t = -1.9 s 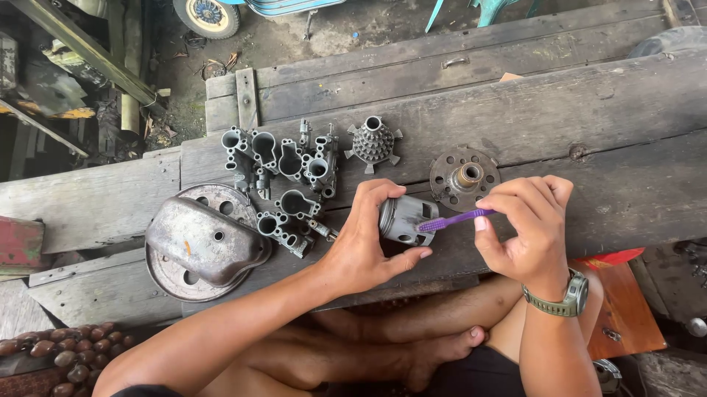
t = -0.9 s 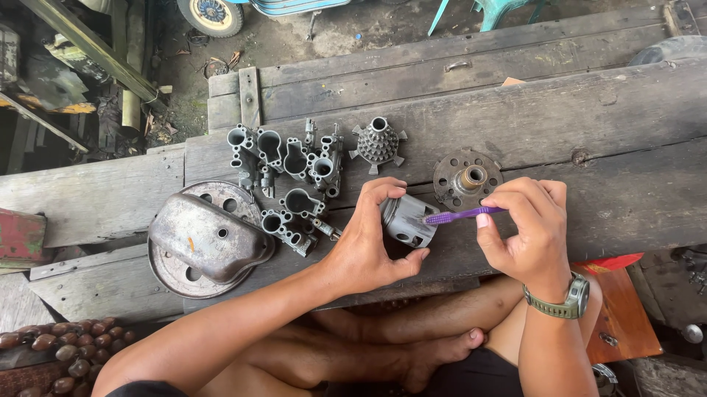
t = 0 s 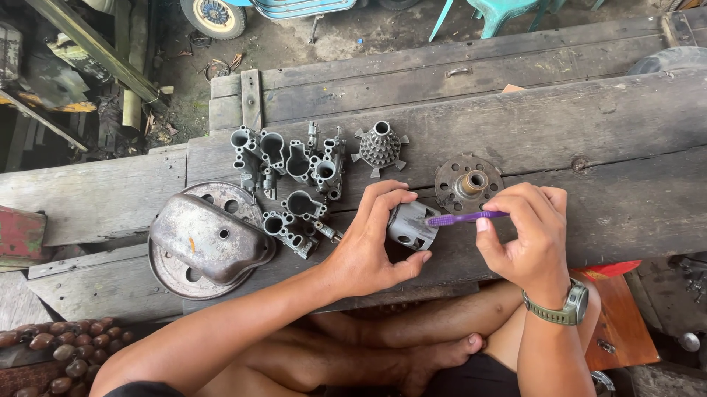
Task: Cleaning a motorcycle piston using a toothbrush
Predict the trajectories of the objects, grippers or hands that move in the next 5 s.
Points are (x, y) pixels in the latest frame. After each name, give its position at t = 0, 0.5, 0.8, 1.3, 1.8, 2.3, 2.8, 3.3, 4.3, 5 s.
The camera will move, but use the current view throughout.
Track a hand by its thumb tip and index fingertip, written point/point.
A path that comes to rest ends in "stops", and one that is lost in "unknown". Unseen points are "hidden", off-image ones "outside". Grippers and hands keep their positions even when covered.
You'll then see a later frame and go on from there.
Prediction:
purple toothbrush: (468, 217) (466, 225) (467, 221) (464, 225) (465, 217) (463, 223) (462, 230) (466, 218) (462, 224) (459, 229)
right hand: (483, 214)/(486, 212) (467, 224)/(481, 218) (470, 221)/(482, 215) (466, 224)/(480, 218) (470, 217)/(481, 211) (468, 222)/(477, 215) (470, 226)/(473, 220) (478, 217)/(478, 212) (473, 221)/(475, 216) (471, 226)/(472, 218)

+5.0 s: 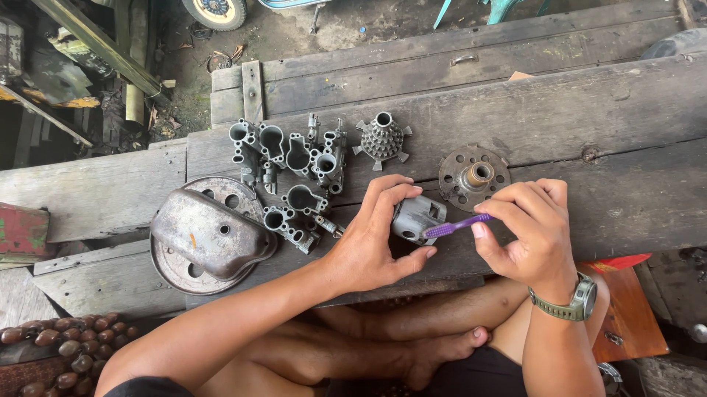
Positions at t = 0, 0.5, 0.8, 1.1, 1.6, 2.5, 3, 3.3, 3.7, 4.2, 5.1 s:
left hand: (431, 249)/(419, 186) (431, 249)/(419, 188) (431, 249)/(418, 187) (430, 249)/(419, 189) (430, 248)/(419, 188) (430, 249)/(419, 188) (430, 249)/(419, 188) (430, 250)/(420, 187) (431, 250)/(420, 189) (425, 256)/(412, 182) (414, 254)/(417, 183)

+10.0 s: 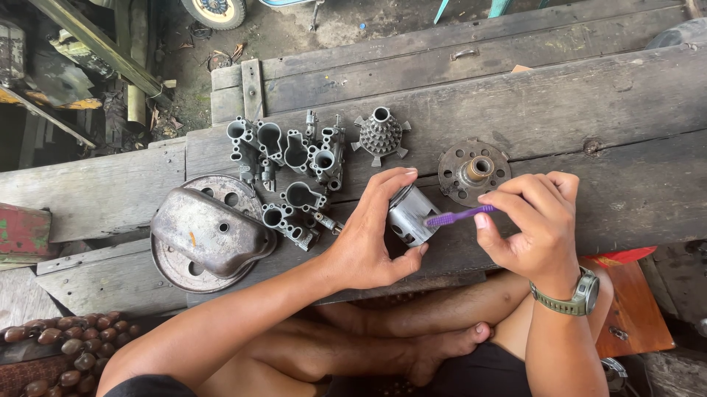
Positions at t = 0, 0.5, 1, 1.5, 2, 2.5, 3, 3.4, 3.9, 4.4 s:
silver metal piston: (413, 216) (414, 216) (416, 216) (414, 214) (410, 221) (413, 227) (417, 231) (418, 229) (417, 222) (415, 218)
purple toothbrush: (465, 214) (465, 214) (467, 206) (464, 210) (461, 217) (465, 230) (462, 231) (461, 221) stops
left hand: (419, 247)/(413, 175) (419, 247)/(413, 175) (420, 246)/(414, 175) (420, 245)/(413, 174) (421, 250)/(410, 176) (422, 256)/(412, 179) (425, 260)/(415, 184) (426, 258)/(415, 180) stops
right hand: (479, 213)/(481, 202) (478, 214)/(481, 203) (482, 207)/(486, 197) (479, 211)/(481, 198) (473, 214)/(479, 211) (471, 231)/(481, 225) (471, 234)/(483, 230) (469, 222)/(482, 223) (469, 220)/(480, 218) (475, 221)/(482, 212)

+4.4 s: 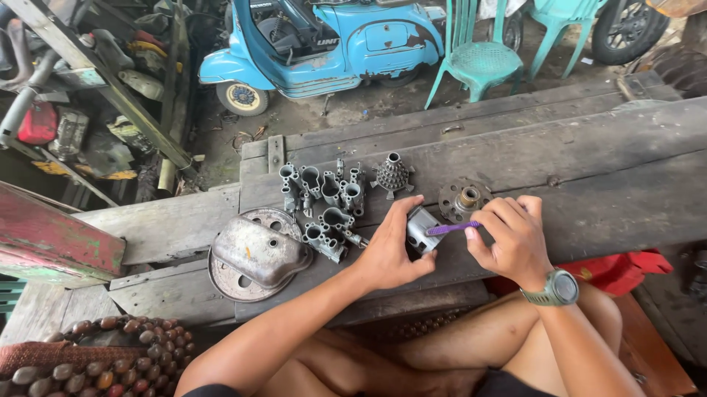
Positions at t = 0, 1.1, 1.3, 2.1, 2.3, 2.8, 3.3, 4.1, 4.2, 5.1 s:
purple toothbrush: (457, 226) (457, 235) (455, 229) (454, 236) (453, 235) (453, 231) (448, 238) (451, 239) stops
right hand: (467, 227)/(472, 222) (472, 231)/(470, 220) (470, 227)/(469, 216) (472, 232)/(467, 220) (471, 232)/(466, 220) (470, 229)/(463, 217) (465, 238)/(457, 224) (471, 237)/(462, 223) stops

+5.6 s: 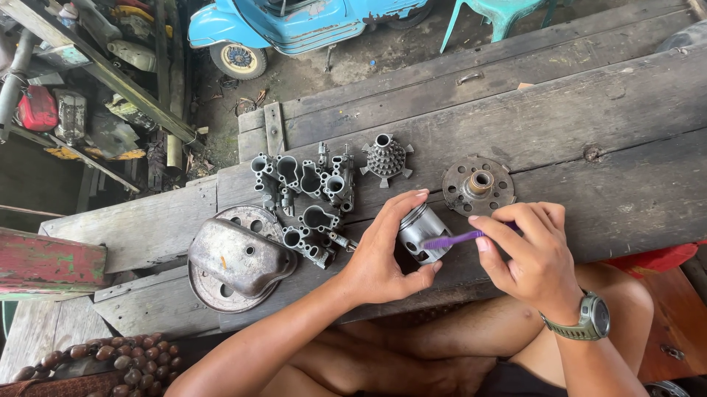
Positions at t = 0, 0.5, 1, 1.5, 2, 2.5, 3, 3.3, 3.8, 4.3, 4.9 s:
silver metal piston: (424, 233) (424, 232) (425, 231) (424, 236) (425, 244) (424, 241) (422, 244) (421, 247) (423, 240) (423, 241) (429, 242)
purple toothbrush: (458, 238) (458, 240) (458, 242) (458, 240) (460, 245) (457, 246) (453, 252) (452, 255) (458, 248) (457, 247) (461, 255)
right hand: (481, 238)/(473, 221) (482, 239)/(474, 223) (481, 242)/(472, 224) (480, 237)/(472, 226) (479, 242)/(473, 234) (476, 245)/(471, 237) (472, 253)/(472, 243) (471, 258)/(469, 249) (477, 248)/(476, 240) (480, 246)/(478, 238) (485, 255)/(486, 246)

